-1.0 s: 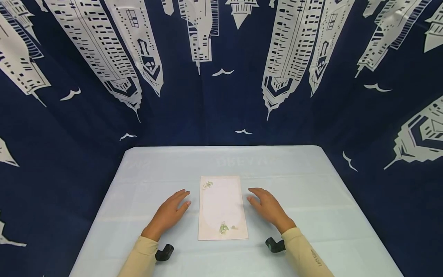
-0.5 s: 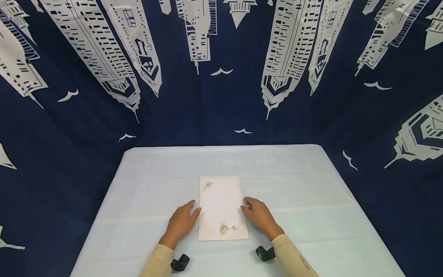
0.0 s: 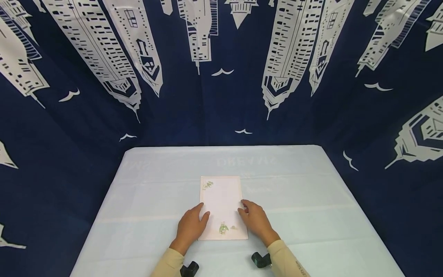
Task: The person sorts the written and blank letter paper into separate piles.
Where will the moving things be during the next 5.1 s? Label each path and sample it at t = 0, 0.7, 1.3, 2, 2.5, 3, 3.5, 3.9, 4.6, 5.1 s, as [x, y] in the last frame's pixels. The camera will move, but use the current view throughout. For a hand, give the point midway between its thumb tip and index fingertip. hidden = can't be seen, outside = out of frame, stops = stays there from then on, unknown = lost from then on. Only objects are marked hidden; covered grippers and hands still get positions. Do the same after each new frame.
blank floral letter paper: [222, 207] [222, 207] [205, 200] [178, 205] [175, 208] stops
left hand: [210, 209] [206, 208] [188, 208] [159, 213] [155, 217] [162, 211] [197, 210] [207, 213] [207, 215] [213, 213]
right hand: [245, 206] [248, 204] [232, 199] [204, 201] [203, 205] [224, 202] [246, 202] [247, 207] [248, 206] [255, 204]

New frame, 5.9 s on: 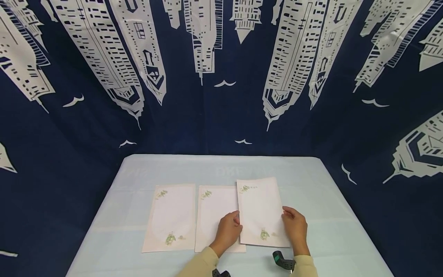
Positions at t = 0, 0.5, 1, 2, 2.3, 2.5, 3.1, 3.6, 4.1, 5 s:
written floral letter paper: [261, 212] [268, 215] [268, 215] [272, 214] stops
blank floral letter paper: [218, 215] [218, 215] [218, 215] [218, 215] [218, 215] [218, 215] [223, 215] [217, 214] [198, 211] [174, 217]
left hand: [244, 219] [251, 227] [251, 223] [208, 215] [207, 217] [209, 218] [207, 218] [201, 216] [179, 216] [152, 223]
right hand: [289, 212] [296, 217] [296, 215] [251, 214] [246, 215] [246, 215] [247, 214] [243, 211] [225, 208] [198, 214]

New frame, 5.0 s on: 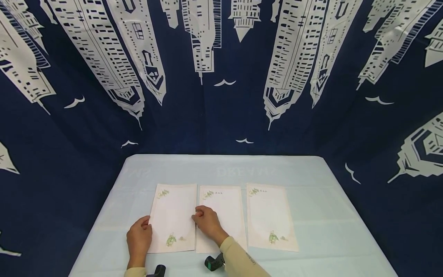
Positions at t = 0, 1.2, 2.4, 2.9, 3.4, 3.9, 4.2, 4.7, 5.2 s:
blank floral letter paper: [174, 217] [163, 219] stops
written floral letter paper: [221, 217] [221, 217] [221, 217] [225, 220] [240, 213] [260, 213] [266, 214] stops
left hand: [153, 222] [187, 217] [209, 222] [209, 220] [225, 216] [244, 212] [249, 213] [252, 219] [240, 212]
right hand: [199, 214] [237, 211] [245, 216] [252, 214] [268, 212] [290, 213] [295, 216] [298, 217] [283, 213]

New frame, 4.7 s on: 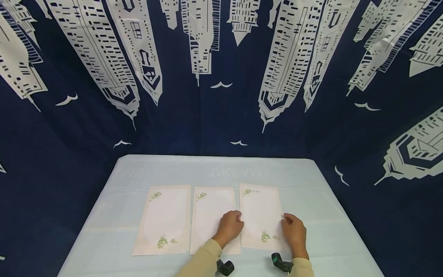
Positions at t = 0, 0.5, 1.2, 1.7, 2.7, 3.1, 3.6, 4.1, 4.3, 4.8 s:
blank floral letter paper: [215, 219] [215, 219] [215, 219] [215, 219] [204, 216] [189, 215] [170, 215] [167, 220] stops
left hand: [246, 220] [235, 213] [202, 215] [203, 219] [187, 216] [170, 216] [150, 218] [145, 222] [148, 220] [176, 218]
right hand: [290, 218] [276, 213] [243, 217] [239, 218] [233, 213] [216, 212] [197, 211] [194, 215] [196, 214] [219, 212]

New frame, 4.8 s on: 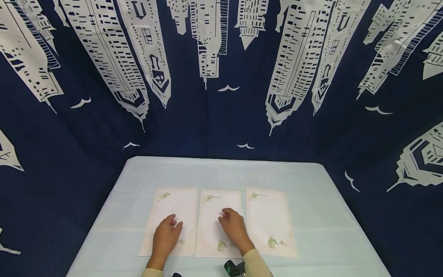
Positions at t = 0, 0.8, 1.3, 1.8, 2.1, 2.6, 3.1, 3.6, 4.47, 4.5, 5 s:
written floral letter paper: [221, 222] [221, 222] [221, 222] [222, 222] [226, 221] [243, 218] [261, 219] [268, 223] stops
left hand: [182, 220] [207, 221] [209, 221] [207, 221] [210, 220] [227, 216] [243, 215] [252, 220] [244, 218] [243, 218] [212, 214]
right hand: [225, 214] [244, 219] [244, 219] [246, 218] [251, 217] [270, 217] [288, 219] [296, 223] [289, 223] [288, 223] [261, 220]

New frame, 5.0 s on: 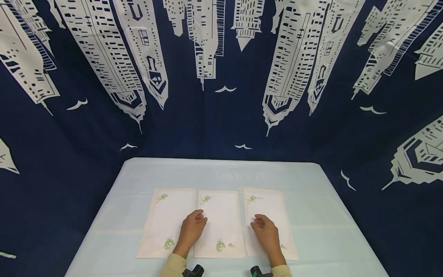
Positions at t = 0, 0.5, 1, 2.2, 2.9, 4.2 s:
blank floral letter paper: [219, 222] [219, 222] [220, 224] [202, 225] [175, 219] [172, 222]
left hand: [210, 214] [202, 220] [205, 220] [184, 219] [156, 215] [166, 218]
right hand: [259, 220] [244, 221] [244, 221] [227, 218] [202, 214] [209, 216]

